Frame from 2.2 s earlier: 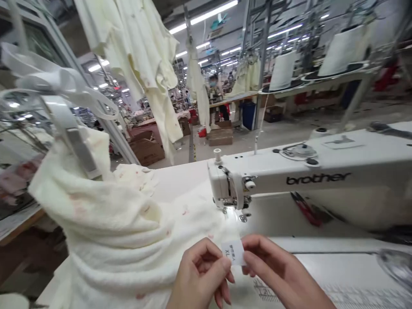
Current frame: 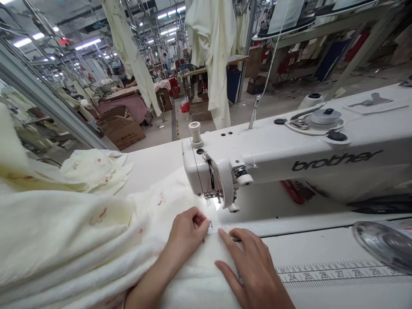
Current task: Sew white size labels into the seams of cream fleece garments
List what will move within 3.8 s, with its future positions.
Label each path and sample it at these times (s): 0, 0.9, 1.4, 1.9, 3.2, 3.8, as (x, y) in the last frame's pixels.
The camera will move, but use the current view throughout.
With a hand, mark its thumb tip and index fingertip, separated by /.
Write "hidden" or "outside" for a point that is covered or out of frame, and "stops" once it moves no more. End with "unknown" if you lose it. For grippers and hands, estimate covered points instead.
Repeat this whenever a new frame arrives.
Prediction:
white size label: (213, 227) (213, 227) (215, 228) (214, 228) (208, 208) (209, 205)
cream fleece garment: (106, 240) (105, 239) (99, 244) (100, 244) (105, 230) (107, 230)
left hand: (206, 222)/(206, 225) (207, 221)/(206, 227) (205, 258)/(222, 233) (197, 258)/(218, 234) (191, 237)/(207, 217) (189, 234)/(207, 214)
right hand: (223, 258)/(222, 232) (222, 257)/(221, 232) (223, 259)/(222, 233) (222, 259)/(221, 234) (227, 204)/(215, 200) (233, 226)/(210, 210)

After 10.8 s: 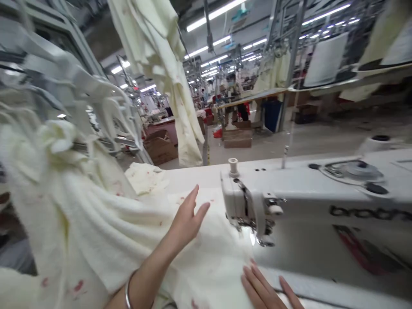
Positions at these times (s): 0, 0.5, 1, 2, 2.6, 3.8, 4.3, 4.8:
white size label: hidden (143, 142) (238, 265) (229, 240) (244, 256) (246, 255) (246, 252) (240, 237)
cream fleece garment: (126, 232) (123, 233) (118, 236) (145, 239) (157, 236) (157, 234) (158, 232) (152, 226)
left hand: (202, 201)/(196, 186) (143, 146)/(145, 144) (240, 271)/(241, 289) (226, 236)/(226, 241) (240, 248)/(239, 253) (224, 272)/(249, 260) (221, 271)/(246, 264) (219, 251)/(238, 244)

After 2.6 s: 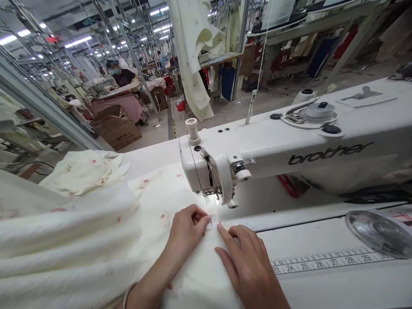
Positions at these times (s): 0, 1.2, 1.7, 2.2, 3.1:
white size label: (212, 222) (213, 223) (213, 218) (207, 206) (209, 201)
cream fleece garment: (109, 245) (107, 243) (109, 239) (102, 232) (114, 233)
left hand: (208, 217)/(207, 221) (195, 244)/(216, 226) (193, 244)/(214, 229) (189, 226)/(206, 213) (191, 222)/(207, 211)
right hand: (223, 246)/(219, 225) (224, 244)/(219, 226) (235, 217)/(222, 209) unknown

